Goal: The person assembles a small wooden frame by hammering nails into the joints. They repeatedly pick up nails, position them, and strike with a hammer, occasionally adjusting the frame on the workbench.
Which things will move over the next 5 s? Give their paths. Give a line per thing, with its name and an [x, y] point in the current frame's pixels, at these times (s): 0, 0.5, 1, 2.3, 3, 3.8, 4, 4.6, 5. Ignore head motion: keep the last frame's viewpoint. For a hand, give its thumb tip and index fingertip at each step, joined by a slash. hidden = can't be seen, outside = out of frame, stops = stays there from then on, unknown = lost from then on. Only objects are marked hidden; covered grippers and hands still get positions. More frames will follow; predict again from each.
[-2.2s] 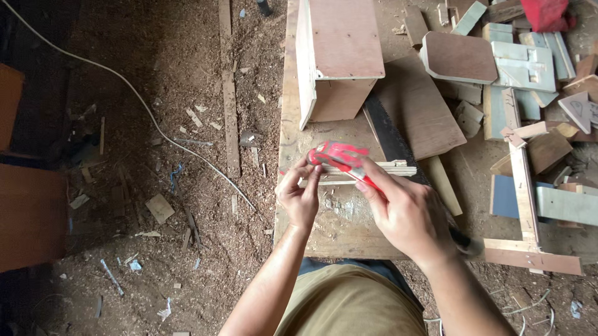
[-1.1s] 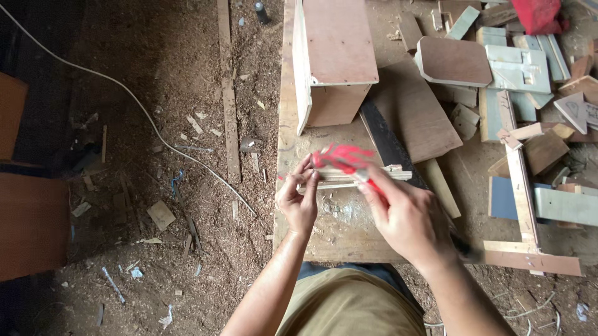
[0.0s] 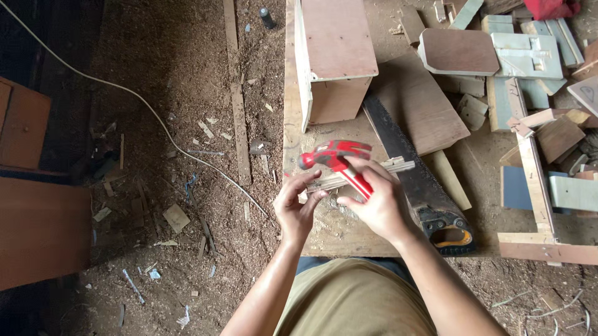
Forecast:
red claw hammer: [357, 181] [347, 177] [343, 172] [343, 172] [358, 188] [386, 190] [358, 200] [389, 200] [387, 198]
small rectangular wooden frame: [344, 178] [342, 179] [340, 175] [340, 175] [357, 171] [344, 177] [358, 171] [342, 175] [337, 176]
right hand: [341, 202]/[349, 174] [335, 185]/[341, 175] [333, 182]/[341, 171] [334, 182]/[342, 170] [363, 204]/[361, 195] [376, 200]/[376, 192] [358, 211]/[357, 196] [379, 209]/[379, 201] [383, 209]/[383, 199]

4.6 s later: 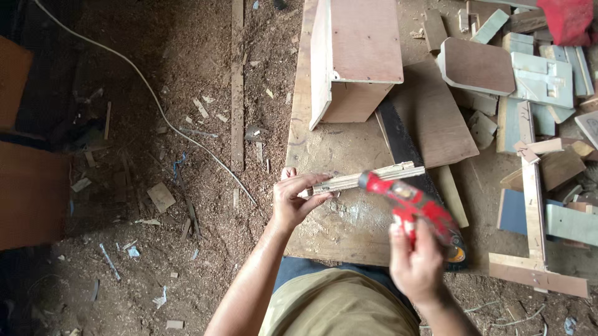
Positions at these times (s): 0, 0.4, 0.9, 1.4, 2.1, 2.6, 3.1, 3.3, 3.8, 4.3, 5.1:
red claw hammer: [406, 215] [402, 211] [373, 185] [369, 181] [425, 210] [421, 214] [381, 226] [375, 228] [361, 206] stops
small rectangular wooden frame: [355, 180] [350, 181] [352, 170] [335, 164] [335, 150] [335, 153] [329, 158] [311, 163] [301, 165] [301, 158] [312, 151]
left hand: [331, 194]/[326, 180] [332, 194]/[326, 180] [337, 207]/[325, 183] [328, 198]/[327, 187] [345, 162]/[349, 165] [332, 158]/[339, 151] [303, 158]/[331, 160] [284, 161]/[322, 162] [287, 169]/[309, 154] [291, 159]/[313, 158] [307, 158]/[323, 153]
right hand: [394, 222]/[394, 214] [396, 222]/[397, 212] [351, 190]/[364, 180] [348, 190]/[358, 179] [420, 218]/[423, 192] [414, 220]/[415, 197] [376, 232]/[376, 210] [370, 233]/[371, 214] [333, 226]/[346, 203] [339, 209]/[348, 200] [337, 206]/[343, 193]

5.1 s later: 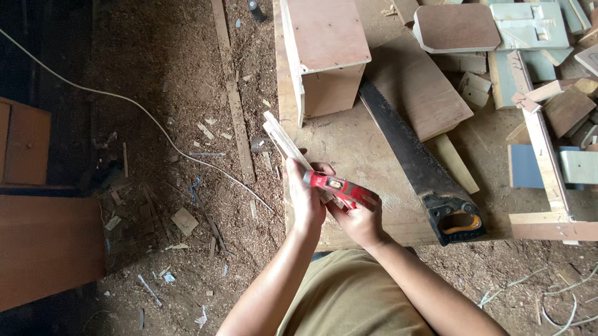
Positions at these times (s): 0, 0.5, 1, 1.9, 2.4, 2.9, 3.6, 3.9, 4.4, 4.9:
red claw hammer: [348, 196] [349, 199] [348, 201] [372, 154] [367, 173] [363, 165] [410, 175] [397, 199] [376, 208] [449, 201]
left hand: [288, 159]/[304, 151] [289, 156]/[302, 155] [292, 160]/[295, 146] [292, 172]/[305, 164] [287, 165]/[306, 163] [291, 166]/[305, 159] [290, 168]/[309, 155] [291, 169]/[315, 169] stops
right hand: [327, 200]/[329, 186] [328, 200]/[330, 191] [327, 204]/[329, 193] [375, 169]/[355, 148] [376, 180]/[360, 161] [371, 174]/[357, 150] [411, 186]/[404, 157] [389, 209]/[380, 192] [382, 224]/[375, 203] [420, 212]/[418, 202]

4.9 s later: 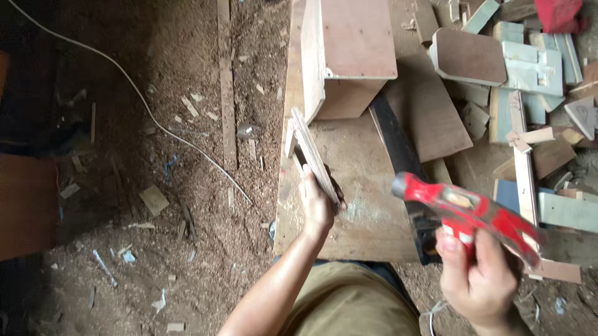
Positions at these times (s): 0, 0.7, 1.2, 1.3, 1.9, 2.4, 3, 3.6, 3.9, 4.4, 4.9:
red claw hammer: [460, 230] [446, 214] [390, 224] [431, 218] [395, 228] [408, 223] [416, 223] [387, 228] [384, 220] [398, 203] [368, 208]
small rectangular wooden frame: [313, 156] [310, 156] [308, 156] [308, 159] [313, 157] [311, 164] [311, 162] [316, 159] [315, 158] [320, 154] [329, 157]
left hand: [304, 172]/[329, 175] [303, 172]/[326, 175] [301, 170]/[324, 170] [301, 173]/[323, 173] [305, 166]/[327, 178] [302, 169]/[326, 180] [302, 165]/[329, 177] [307, 164]/[330, 179] [308, 163]/[335, 182] [308, 155]/[333, 155] [326, 169]/[337, 168]
right hand: [429, 235]/[428, 226] [429, 226]/[424, 222] [395, 236]/[398, 219] [420, 229]/[418, 219] [397, 236]/[399, 215] [404, 231]/[404, 217] [409, 231]/[412, 224] [394, 236]/[391, 219] [387, 229]/[390, 214] [362, 220]/[378, 208] [337, 220]/[348, 199]

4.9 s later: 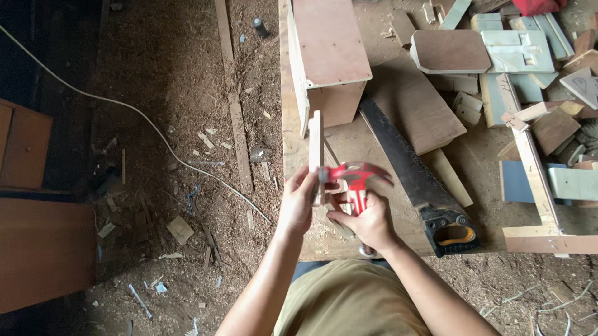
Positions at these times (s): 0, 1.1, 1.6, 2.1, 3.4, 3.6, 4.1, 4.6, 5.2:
red claw hammer: [358, 199] [323, 215] [320, 216] [319, 216] [364, 195] stops
small rectangular wooden frame: [317, 157] [330, 192] [334, 194] [335, 195] [337, 194] [335, 192] stops
left hand: [314, 168]/[326, 166] [306, 242]/[289, 203] [307, 238]/[291, 203] [318, 233]/[289, 203] [296, 236]/[297, 216] [297, 237]/[294, 207] [294, 235]/[293, 208] [294, 237]/[293, 207] [308, 241]/[306, 224]
right hand: [332, 215]/[339, 194] [322, 233]/[321, 217] [320, 234]/[322, 220] [318, 232]/[318, 215] [324, 231]/[315, 223] [324, 233]/[315, 225] [327, 230]/[313, 225] [323, 231]/[313, 224] [322, 231]/[312, 224]

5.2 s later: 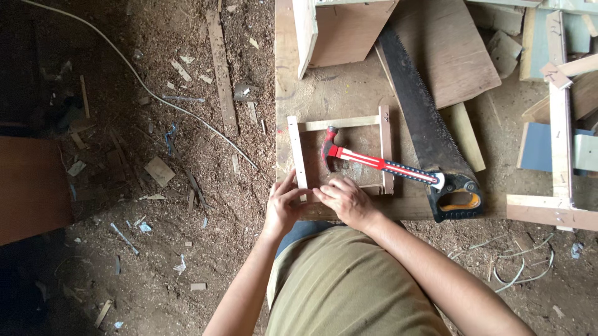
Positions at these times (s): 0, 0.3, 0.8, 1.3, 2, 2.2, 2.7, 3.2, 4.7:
small rectangular wooden frame: [342, 155] [342, 154] [339, 153] [338, 156] [367, 129] stops
left hand: [310, 207]/[310, 189] [305, 205]/[308, 190] [300, 202]/[298, 182] [313, 211]/[309, 186] [406, 226]/[411, 214] [467, 220]/[475, 209] outside [586, 124]/[590, 112] [588, 119]/[582, 116]
right hand: [328, 198]/[316, 190] [331, 200]/[319, 192] [330, 197]/[319, 189] [334, 206]/[330, 186] [413, 215]/[410, 199] [463, 215]/[464, 200] outside [557, 114]/[552, 109] [568, 127]/[563, 127]

